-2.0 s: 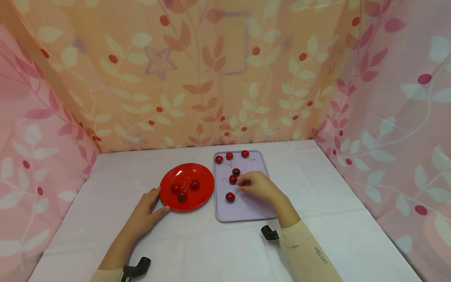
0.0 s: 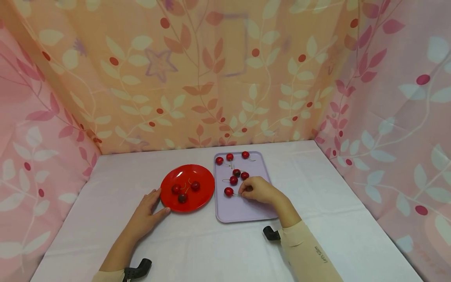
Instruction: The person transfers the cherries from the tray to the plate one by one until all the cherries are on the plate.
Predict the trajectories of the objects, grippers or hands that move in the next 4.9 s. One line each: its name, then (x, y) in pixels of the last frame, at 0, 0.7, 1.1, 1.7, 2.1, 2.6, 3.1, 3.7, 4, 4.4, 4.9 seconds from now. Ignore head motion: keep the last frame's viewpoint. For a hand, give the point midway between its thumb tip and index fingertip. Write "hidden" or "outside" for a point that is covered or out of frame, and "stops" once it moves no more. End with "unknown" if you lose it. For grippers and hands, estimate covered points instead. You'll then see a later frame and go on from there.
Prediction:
red cherry: (228, 192) (230, 181) (220, 180) (204, 172) (194, 171) (186, 174) (181, 181) stops
right hand: (241, 196) (243, 186) (233, 184) (217, 176) (206, 175) (197, 178) (190, 183) (189, 185) (188, 186) (191, 184) (203, 178)

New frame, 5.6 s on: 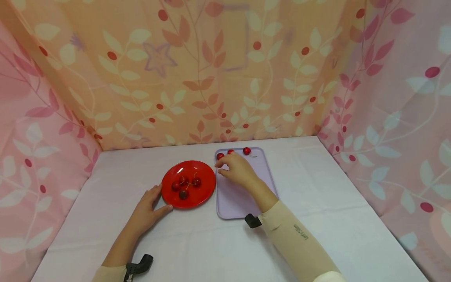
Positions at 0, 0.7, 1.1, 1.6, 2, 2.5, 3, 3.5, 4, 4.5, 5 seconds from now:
red cherry: (234, 176) (234, 176) (234, 176) (234, 176) (231, 174) (233, 173) (227, 175) (221, 176) (214, 177) (208, 180) (200, 186)
right hand: (216, 169) (222, 172) (223, 174) (223, 176) (223, 177) (226, 175) (221, 173) (217, 171) (212, 172) (208, 174) (201, 178)

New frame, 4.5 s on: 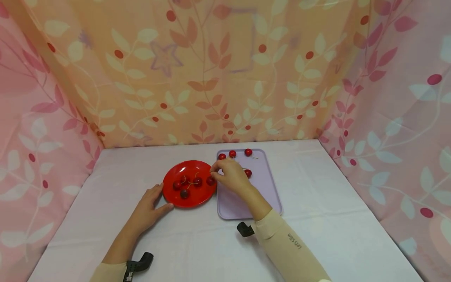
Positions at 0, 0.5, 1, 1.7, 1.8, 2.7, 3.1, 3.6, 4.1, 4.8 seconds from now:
red cherry: (211, 180) (202, 185) (197, 189) (191, 189) stops
right hand: (210, 174) (203, 178) (197, 182) (194, 182) (194, 182) (205, 177) (211, 172) (226, 162) (243, 153) (254, 152)

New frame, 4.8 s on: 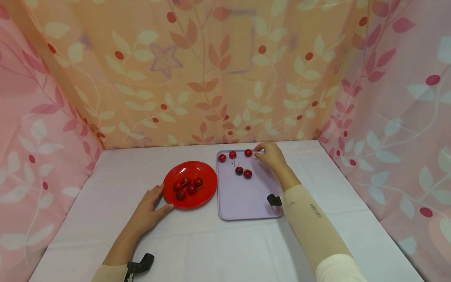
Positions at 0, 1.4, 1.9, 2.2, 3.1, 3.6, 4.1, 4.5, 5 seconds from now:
red cherry: (248, 153) (248, 153) (248, 154) (248, 155) (250, 155) (243, 154) (235, 158) (227, 160) (216, 165)
right hand: (254, 152) (253, 158) (253, 153) (252, 152) (250, 149) (244, 147) (234, 152) (226, 153) (215, 157)

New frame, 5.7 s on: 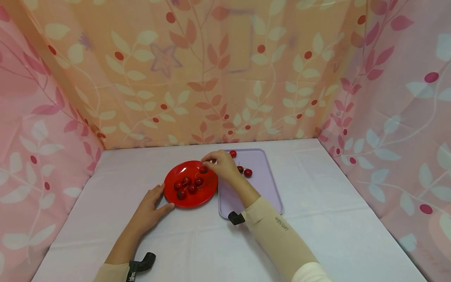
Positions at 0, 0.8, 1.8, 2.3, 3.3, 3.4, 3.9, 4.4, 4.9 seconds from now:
red cherry: (203, 169) (195, 175) (196, 174) stops
right hand: (201, 163) (195, 168) (197, 170) (202, 171) (220, 162) (222, 162) (230, 158) stops

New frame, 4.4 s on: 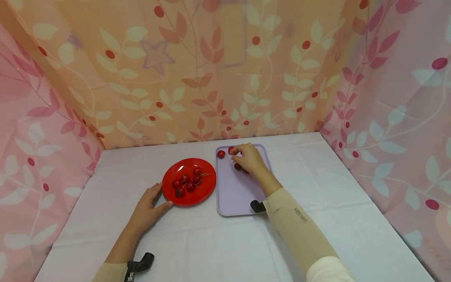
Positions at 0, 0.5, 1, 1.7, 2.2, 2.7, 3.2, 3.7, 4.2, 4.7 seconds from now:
red cherry: (221, 154) (221, 154) (221, 154) (220, 155) (221, 159) (223, 158) (219, 157) (210, 168) (205, 176) (201, 182)
right hand: (230, 155) (228, 156) (227, 158) (225, 158) (228, 156) (227, 154) (222, 155) (213, 164) (207, 171) (203, 177)

